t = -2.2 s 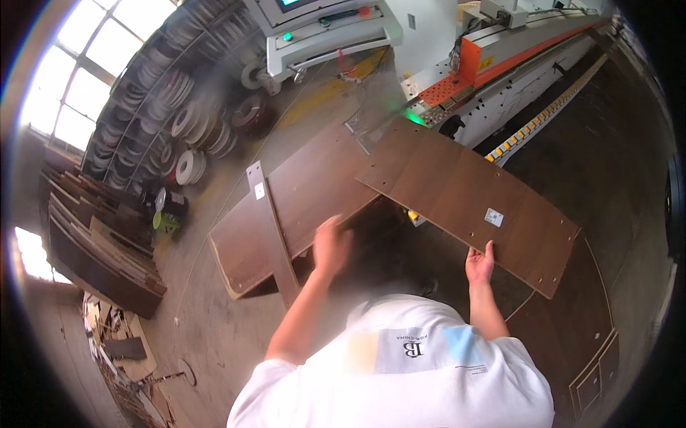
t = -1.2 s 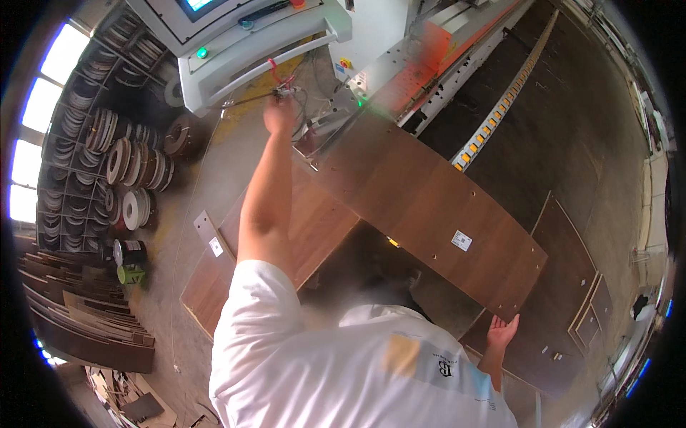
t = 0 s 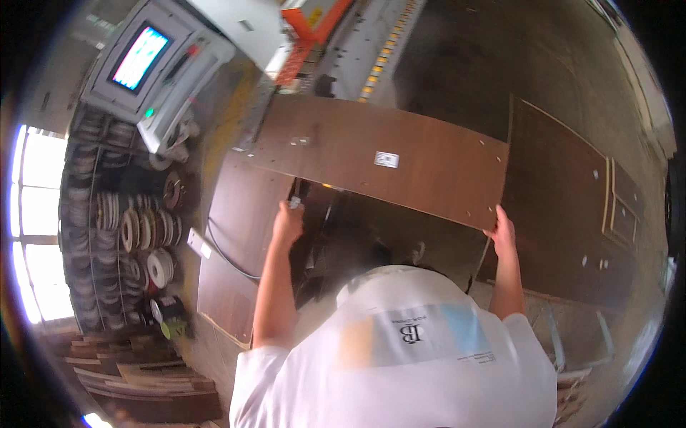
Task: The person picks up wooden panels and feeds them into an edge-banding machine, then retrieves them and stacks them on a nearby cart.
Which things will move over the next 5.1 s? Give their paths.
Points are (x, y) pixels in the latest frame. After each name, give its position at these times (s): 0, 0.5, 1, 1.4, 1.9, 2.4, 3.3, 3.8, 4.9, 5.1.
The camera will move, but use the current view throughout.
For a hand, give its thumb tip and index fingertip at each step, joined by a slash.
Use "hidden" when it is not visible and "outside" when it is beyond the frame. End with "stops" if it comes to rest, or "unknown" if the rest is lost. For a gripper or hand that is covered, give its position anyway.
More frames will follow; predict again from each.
wide brown wooden panel: (384, 153) (389, 163) (382, 164) (378, 159) (368, 155) (343, 159) (384, 77) (395, 56) outside outside
narrow brown wooden strip: (223, 267) (223, 267) (223, 267) (223, 267) (223, 267) (223, 267) (223, 267) (223, 267) (244, 230) (254, 203)
air blow gun with hose: (295, 200) (271, 243) (354, 290) (251, 241) (345, 263) (298, 185) (331, 95) (302, 131) (178, 296) (191, 289)
left hand: (301, 211)/(291, 210) (276, 246)/(267, 244) (356, 299)/(348, 286) (260, 239)/(260, 244) (351, 271)/(348, 259) (322, 191)/(320, 183) (351, 111)/(349, 106) (313, 151)/(319, 137) (192, 302)/(184, 305) (210, 293)/(201, 298)
right hand: (501, 206)/(490, 209) (500, 207)/(493, 210) (500, 201)/(495, 204) (505, 201)/(499, 202) (502, 207)/(493, 214) (485, 211)/(477, 213) (503, 137)/(495, 145) (492, 89)/(499, 91) (288, 207)/(295, 203) (318, 190)/(307, 166)

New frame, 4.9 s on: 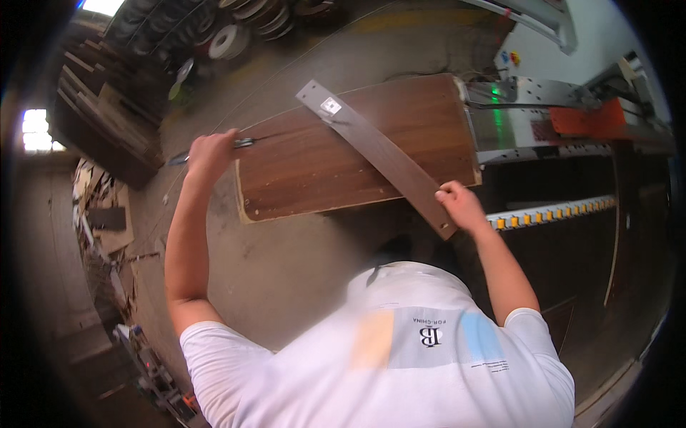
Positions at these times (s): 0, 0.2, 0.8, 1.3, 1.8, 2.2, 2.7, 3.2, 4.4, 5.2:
narrow brown wooden strip: (381, 153) (416, 146) (441, 152) (450, 178) (462, 190) (462, 190) (460, 192) (493, 146) (524, 118) hidden
air blow gun with hose: (242, 142) (272, 161) (275, 136) (343, 55) (478, 16) (485, 27) (488, 37) stops
left hand: (244, 150)/(231, 143) (278, 168)/(260, 159) (275, 144)/(261, 135) (324, 53)/(331, 49) (475, 31)/(467, 23) (489, 34)/(486, 40) (437, 195)/(454, 172) (481, 157)/(486, 143) (526, 130)/(533, 122) (419, 315)/(424, 310)
right hand: (439, 194)/(443, 192) (469, 213)/(485, 185) (483, 236)/(501, 208) (505, 244)/(521, 214) (505, 283)/(529, 274) (472, 320)/(489, 319) (456, 322)/(460, 318) (504, 288)/(512, 285) (444, 327)/(446, 328) (358, 351)/(360, 347)

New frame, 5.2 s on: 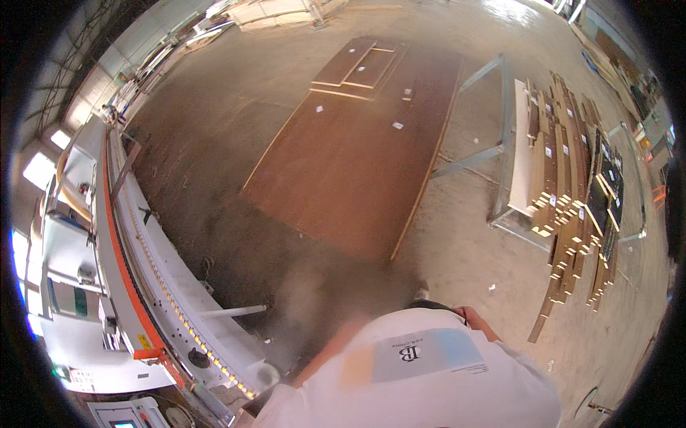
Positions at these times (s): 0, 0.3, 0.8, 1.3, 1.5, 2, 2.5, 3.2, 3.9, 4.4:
short brown wooden strip: (409, 81) (409, 81) (409, 81) (411, 85) (410, 85) (433, 96) (521, 109) (543, 167) stops
left hand: (365, 323)/(362, 319) (399, 274)/(395, 270) (402, 211)/(397, 215) (410, 109)/(404, 109) (409, 103)/(398, 99) (430, 117)/(427, 117) (518, 136)/(504, 124) (556, 188)/(548, 174) (499, 234)/(497, 230) (492, 245)/(485, 245)
right hand: (451, 312)/(448, 312) (473, 287)/(469, 291) (506, 179)/(510, 177) (505, 147)/(516, 150) (504, 151)/(513, 153) (496, 148)/(509, 154) (512, 172)/(514, 173) (528, 285)/(525, 289) (564, 209)/(570, 208) (565, 187)/(579, 187)

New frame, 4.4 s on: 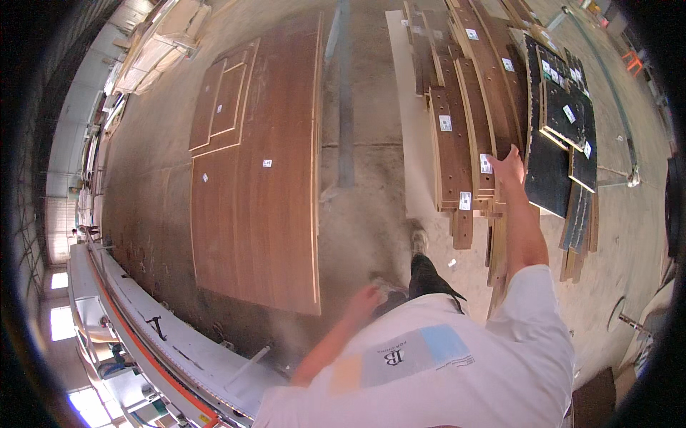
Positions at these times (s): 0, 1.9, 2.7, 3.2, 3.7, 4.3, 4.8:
left hand: (381, 295)/(380, 288) (338, 367)/(335, 362) (255, 373)/(255, 371) (205, 336)/(206, 334) (182, 316)/(184, 315) (167, 244)/(169, 242) (185, 194)/(187, 194)
right hand: (491, 158)/(517, 144) (363, 276)/(366, 274) (237, 316)/(242, 311) (246, 303)/(248, 303) (178, 267)/(181, 267) (203, 290)/(206, 292) (185, 249)/(187, 250)

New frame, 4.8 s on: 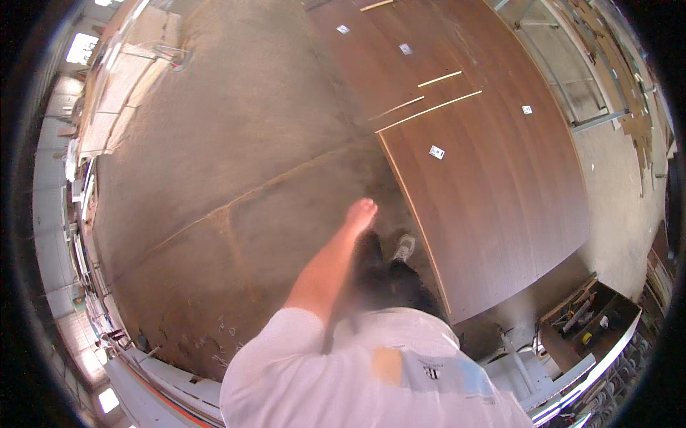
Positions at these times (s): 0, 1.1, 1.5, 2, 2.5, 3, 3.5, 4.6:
medium brown wooden panel: (362, 59) (352, 44) (356, 47) (387, 89) (465, 212) (507, 267) (540, 239) (524, 226)
stack of brown wooden panels: (413, 48) (400, 45) (402, 46) (428, 75) (490, 163) (524, 214) (544, 192) (519, 208)
left hand: (373, 208)/(369, 209) (343, 111)/(342, 118) (339, 96)/(341, 109) (373, 144)/(379, 150) (428, 233)/(430, 231) (463, 284)/(463, 282) (500, 275)/(503, 268) (550, 294)/(547, 296)
right hand: (456, 289)/(451, 289) (441, 315)/(437, 320) (438, 313)/(434, 316) (431, 337)/(426, 338) (432, 388)/(430, 387) (494, 384)/(493, 382) (555, 344)/(553, 345) (555, 233)/(553, 225)

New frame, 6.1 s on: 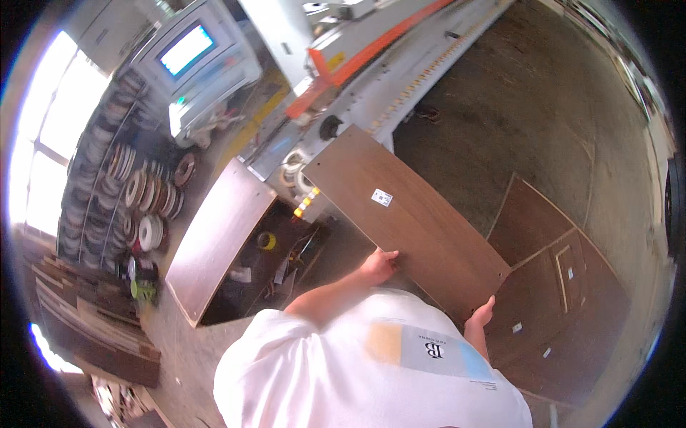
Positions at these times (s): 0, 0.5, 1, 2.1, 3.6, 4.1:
air blow gun with hose: (223, 121) (223, 121) (221, 120) (240, 200) (230, 215) (270, 246)
medium brown wooden panel: (407, 223) (362, 195) (367, 196) (365, 197) (361, 191) (366, 194)
left hand: (397, 251)/(400, 245) (299, 197)/(303, 201) (243, 124)/(240, 126) (260, 211)/(255, 210) (257, 220)/(256, 225) (295, 267)/(297, 261)
right hand: (493, 297)/(483, 297) (461, 250)/(452, 250) (458, 260)/(455, 264) (452, 260)/(446, 264) (456, 258)/(455, 260) (452, 261)/(448, 262)

